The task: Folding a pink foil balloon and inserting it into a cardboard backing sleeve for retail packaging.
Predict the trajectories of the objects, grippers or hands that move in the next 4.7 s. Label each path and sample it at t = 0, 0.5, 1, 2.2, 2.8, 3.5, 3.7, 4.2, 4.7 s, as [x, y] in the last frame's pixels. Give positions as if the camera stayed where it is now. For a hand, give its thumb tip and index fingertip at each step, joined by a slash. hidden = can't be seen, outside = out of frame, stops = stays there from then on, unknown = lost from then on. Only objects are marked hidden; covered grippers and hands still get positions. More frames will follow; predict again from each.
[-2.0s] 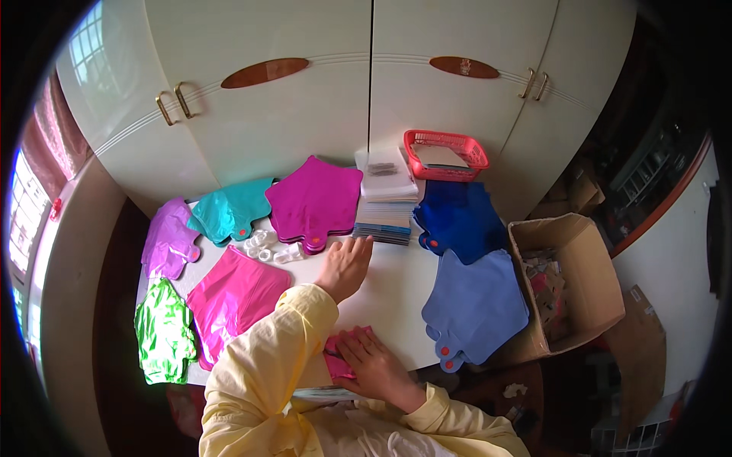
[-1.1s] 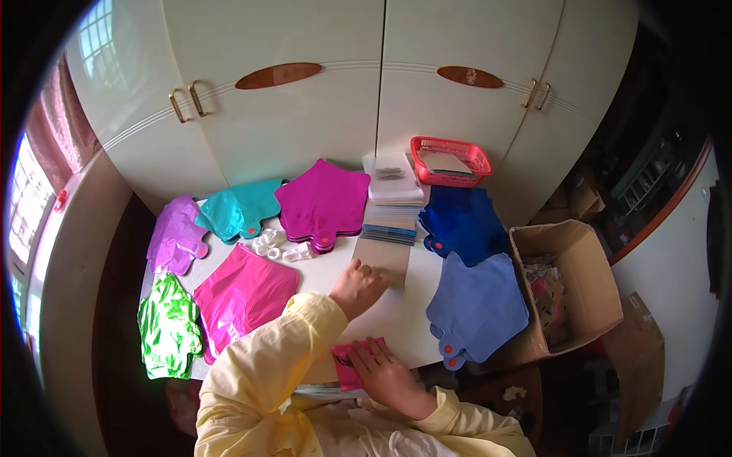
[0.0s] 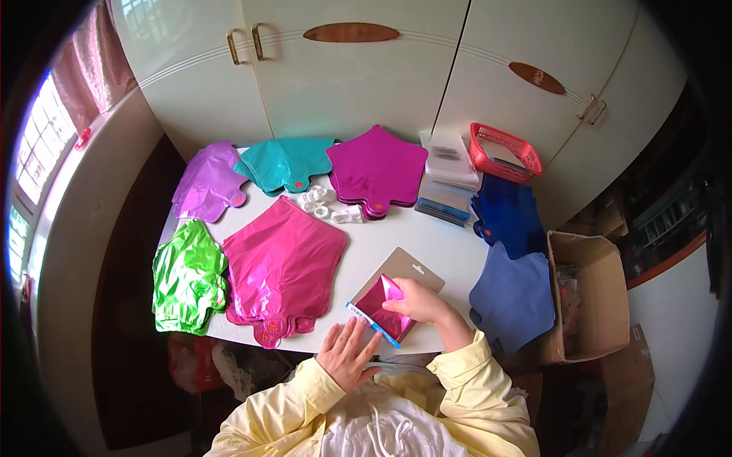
cardboard backing card with blue flap: [395, 297] [394, 297] [394, 296] [379, 296] [391, 293] stops
small white ribbon coil: hidden hidden hidden [325, 209] [407, 275] [380, 271] [385, 276] [392, 278] [393, 279]
left hand: [375, 369]/[380, 332] [379, 376]/[388, 329] [377, 381]/[400, 336] [398, 371]/[405, 329] [397, 371]/[407, 331] stops
right hand: [383, 305]/[382, 292] [388, 303]/[391, 287] [376, 299]/[369, 270] [326, 210]/[330, 211] [417, 279]/[415, 277] [390, 274]/[380, 271] [389, 275]/[387, 276] [399, 275]/[391, 266] [396, 287]/[399, 263]

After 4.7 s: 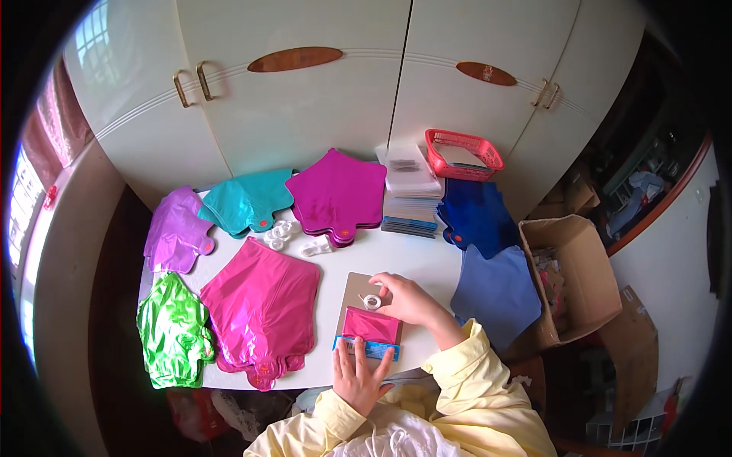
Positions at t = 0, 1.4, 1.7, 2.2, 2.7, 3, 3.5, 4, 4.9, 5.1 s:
folded pink foil balloon: [371, 327] [370, 330] [372, 325] [371, 325] [369, 327] [370, 326] [371, 324] [372, 324] [357, 318] [363, 326]
clear plastic bag with printed text: [406, 168] [406, 168] [406, 168] [406, 168] [406, 168] [406, 168] [406, 168] [406, 170] [427, 260] [428, 263]
right hand: [376, 309]/[375, 284] [369, 322]/[366, 317] [372, 306]/[375, 307] [361, 312]/[365, 299] [346, 295]/[338, 272] [346, 295]/[338, 273] [382, 208]/[377, 177] [413, 201]/[411, 192] [417, 292]/[421, 284] [422, 290]/[422, 286]

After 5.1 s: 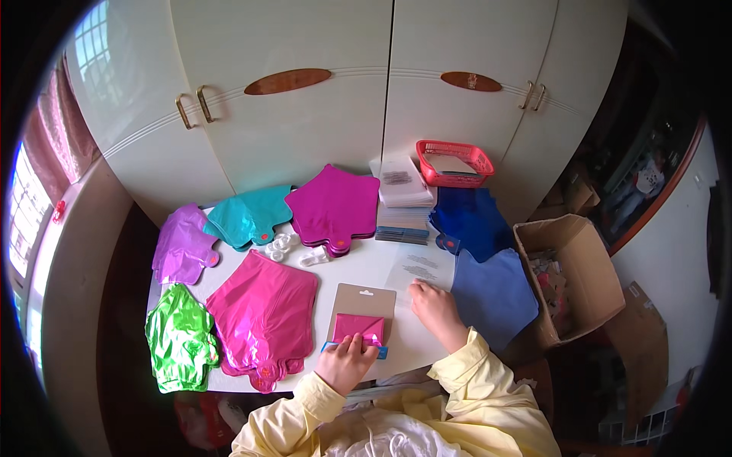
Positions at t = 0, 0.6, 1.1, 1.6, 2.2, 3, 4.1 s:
folded pink foil balloon: [359, 330] [359, 333] [369, 339] [369, 339] [368, 339] hidden [369, 341]
cardboard backing card with blue flap: [360, 320] [363, 322] [371, 329] [372, 329] [372, 329] hidden [372, 332]
clear plastic bag with printed text: [421, 268] [418, 273] [400, 275] [405, 275] [407, 278] [410, 280] [408, 286]
right hand: [417, 295]/[417, 291] [403, 294]/[403, 291] [380, 299]/[381, 297] [377, 300]/[387, 287] [384, 305]/[387, 296] [382, 312]/[384, 310] [387, 311]/[388, 304]

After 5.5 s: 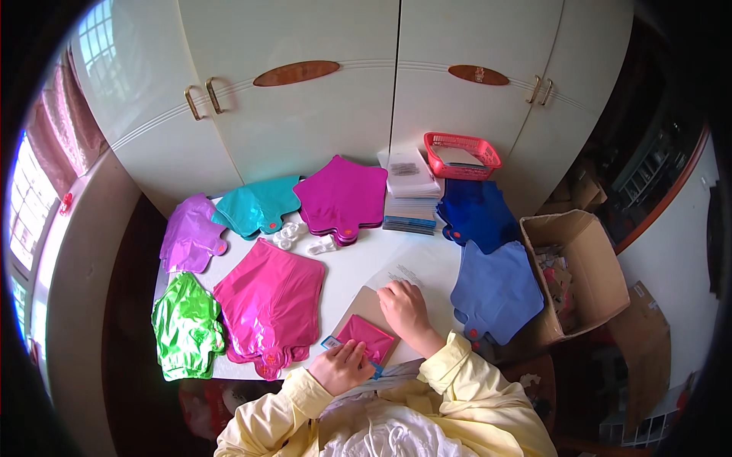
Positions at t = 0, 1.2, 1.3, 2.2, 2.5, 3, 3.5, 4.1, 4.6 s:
folded pink foil balloon: [366, 339] [374, 318] [373, 318] [372, 301] [376, 298] [374, 305] [371, 305] stops
cardboard backing card with blue flap: [368, 330] [379, 306] [379, 305] [373, 289] [376, 286] [373, 289] [369, 288] stops
clear plastic bag with printed text: [398, 280] [394, 274] [393, 274] [373, 276] [375, 273] [372, 276] [368, 281] [363, 283] [363, 285]
left hand: [356, 360]/[359, 362] [377, 343]/[379, 341] [376, 342]/[378, 340] [375, 331]/[376, 317] [375, 335]/[378, 325] [345, 329]/[349, 329] [347, 327]/[346, 333] [357, 330]/[350, 324] [358, 335]/[349, 320]
right hand: [384, 298]/[383, 296] [387, 307]/[387, 307] [392, 312]/[393, 310] [389, 327]/[381, 320] [397, 320]/[388, 318] [397, 329]/[387, 331] [395, 320]/[387, 320] [393, 322]/[392, 326] [391, 319]/[395, 317]

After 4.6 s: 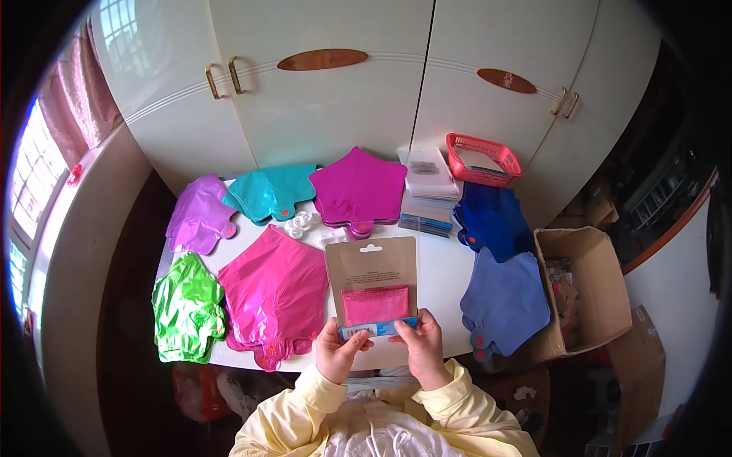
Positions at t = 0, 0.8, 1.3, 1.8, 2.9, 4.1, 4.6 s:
folded pink foil balloon: [376, 305] [370, 302] [370, 298] [370, 313] [346, 361] [376, 314] [375, 314]
cardboard backing card with blue flap: [374, 287] [366, 284] [366, 280] [380, 294] [363, 352] [379, 306] [378, 306]
clear plastic bag with printed text: [374, 282] [366, 280] [366, 280] [380, 294] [363, 352] [379, 306] [377, 309]
left hand: [364, 334]/[356, 317] [360, 330]/[353, 320] [358, 330]/[352, 334] [351, 333]/[349, 323] [321, 368]/[320, 364] [357, 348]/[366, 336] [361, 351]/[370, 339]
right hand: [399, 320]/[403, 318] [406, 317]/[396, 320] [400, 323]/[399, 326] [372, 350]/[371, 332] [417, 340]/[413, 339] [396, 292]/[398, 282] [404, 314]/[396, 305]

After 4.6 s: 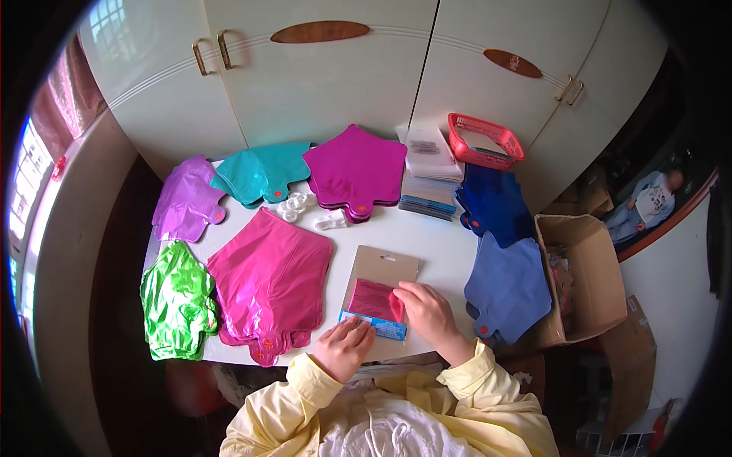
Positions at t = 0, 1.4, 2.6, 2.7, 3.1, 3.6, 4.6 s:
folded pink foil balloon: [376, 302] [375, 296] [377, 317] stops
cardboard backing card with blue flap: [380, 292] [374, 288] [375, 308] stops
clear plastic bag with printed text: [379, 296] [375, 292] [375, 311] stops
left hand: [363, 341]/[371, 329] [382, 351]/[386, 345] [349, 348]/[345, 352] [350, 348]/[346, 352] [342, 360]/[345, 355] [340, 372]/[352, 362] [360, 380]/[361, 357]
right hand: [406, 301]/[399, 292] [407, 325]/[389, 318] [403, 343]/[402, 329] [403, 342]/[402, 328] [403, 354]/[408, 345] [431, 319]/[429, 310] [470, 192]/[468, 179]

